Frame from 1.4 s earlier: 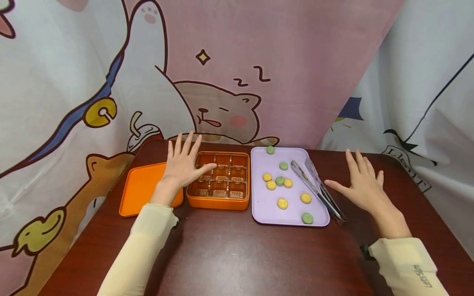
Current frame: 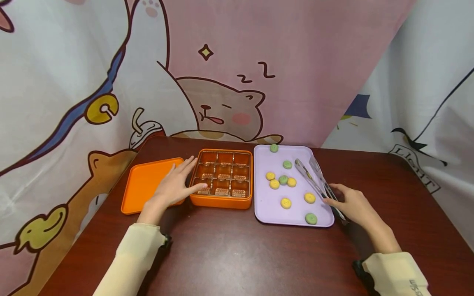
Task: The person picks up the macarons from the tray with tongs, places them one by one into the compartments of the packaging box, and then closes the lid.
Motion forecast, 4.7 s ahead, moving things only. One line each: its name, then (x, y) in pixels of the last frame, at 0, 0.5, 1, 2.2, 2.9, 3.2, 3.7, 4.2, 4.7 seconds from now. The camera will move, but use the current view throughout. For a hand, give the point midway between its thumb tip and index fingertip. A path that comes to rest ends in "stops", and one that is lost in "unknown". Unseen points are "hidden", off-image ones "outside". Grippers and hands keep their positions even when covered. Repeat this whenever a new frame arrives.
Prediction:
metal tongs: (322, 188) (320, 183) (320, 184) (331, 191) (340, 213) (341, 216) (343, 215) stops
right hand: (332, 193) (332, 195) (333, 196) (346, 202) (352, 219) (355, 220) (359, 219) (360, 218) (357, 215)

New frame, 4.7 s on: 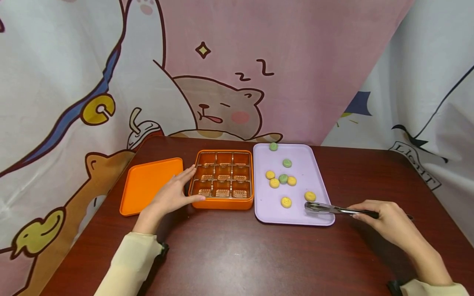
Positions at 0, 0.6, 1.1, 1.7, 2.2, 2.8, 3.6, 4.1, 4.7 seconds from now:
metal tongs: (342, 211) (338, 207) (330, 202) (316, 197) (304, 191) (292, 187) (275, 187) (269, 192) (267, 192)
right hand: (357, 214) (352, 210) (345, 206) (332, 199) (320, 195) (308, 190) (291, 190) (285, 193) (283, 193)

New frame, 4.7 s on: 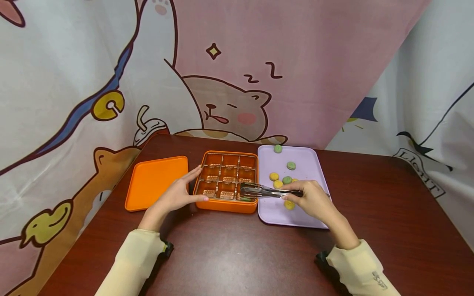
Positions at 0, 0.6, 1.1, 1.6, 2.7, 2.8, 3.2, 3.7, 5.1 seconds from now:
metal tongs: (272, 192) (281, 191) (293, 192) (303, 197) (313, 204) (313, 204) (316, 207) (315, 207) (313, 198)
yellow macaron: (290, 205) (290, 205) (290, 205) (290, 205) (290, 205) (290, 205) (290, 205) (290, 202) (288, 190)
right hand: (287, 194) (297, 194) (309, 196) (318, 201) (328, 209) (328, 209) (331, 213) (331, 215) (329, 203)

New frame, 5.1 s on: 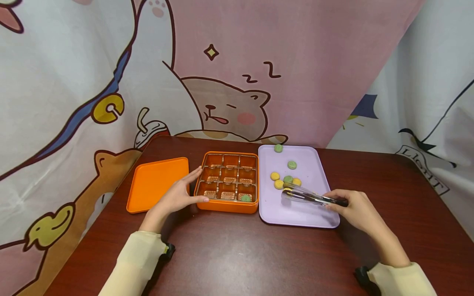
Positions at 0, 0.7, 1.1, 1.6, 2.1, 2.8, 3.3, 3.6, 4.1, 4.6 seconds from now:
metal tongs: (314, 197) (304, 188) (296, 184) (281, 178) (276, 179) (274, 179) (276, 178) (282, 179) (292, 180) (304, 184)
yellow macaron: (288, 190) (278, 181) (271, 175) (256, 172) (252, 173) (245, 181) stops
right hand: (330, 202) (320, 195) (312, 189) (296, 185) (290, 185) (289, 184) (292, 184) (295, 184) (308, 187) (319, 191)

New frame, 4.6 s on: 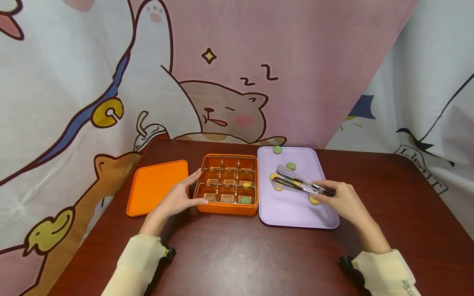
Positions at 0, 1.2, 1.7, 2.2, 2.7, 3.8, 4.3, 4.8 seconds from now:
metal tongs: (303, 185) (326, 197) (334, 202) (337, 205) (338, 205) (336, 206) (335, 203) (333, 200)
right hand: (318, 191) (339, 204) (347, 208) (353, 213) (354, 214) (353, 215) (352, 212) (348, 208)

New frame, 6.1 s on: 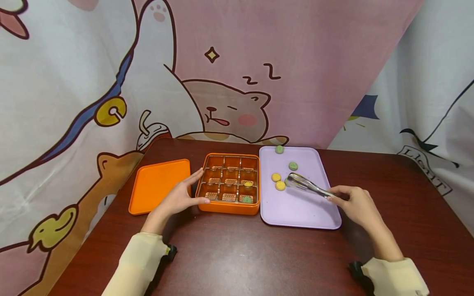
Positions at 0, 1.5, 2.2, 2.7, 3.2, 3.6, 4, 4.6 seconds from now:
metal tongs: (318, 190) (286, 171) (274, 168) (272, 167) (272, 167) (271, 165) (276, 165) (288, 168)
right hand: (334, 196) (300, 176) (288, 173) (285, 171) (284, 170) (286, 169) (290, 171) (303, 173)

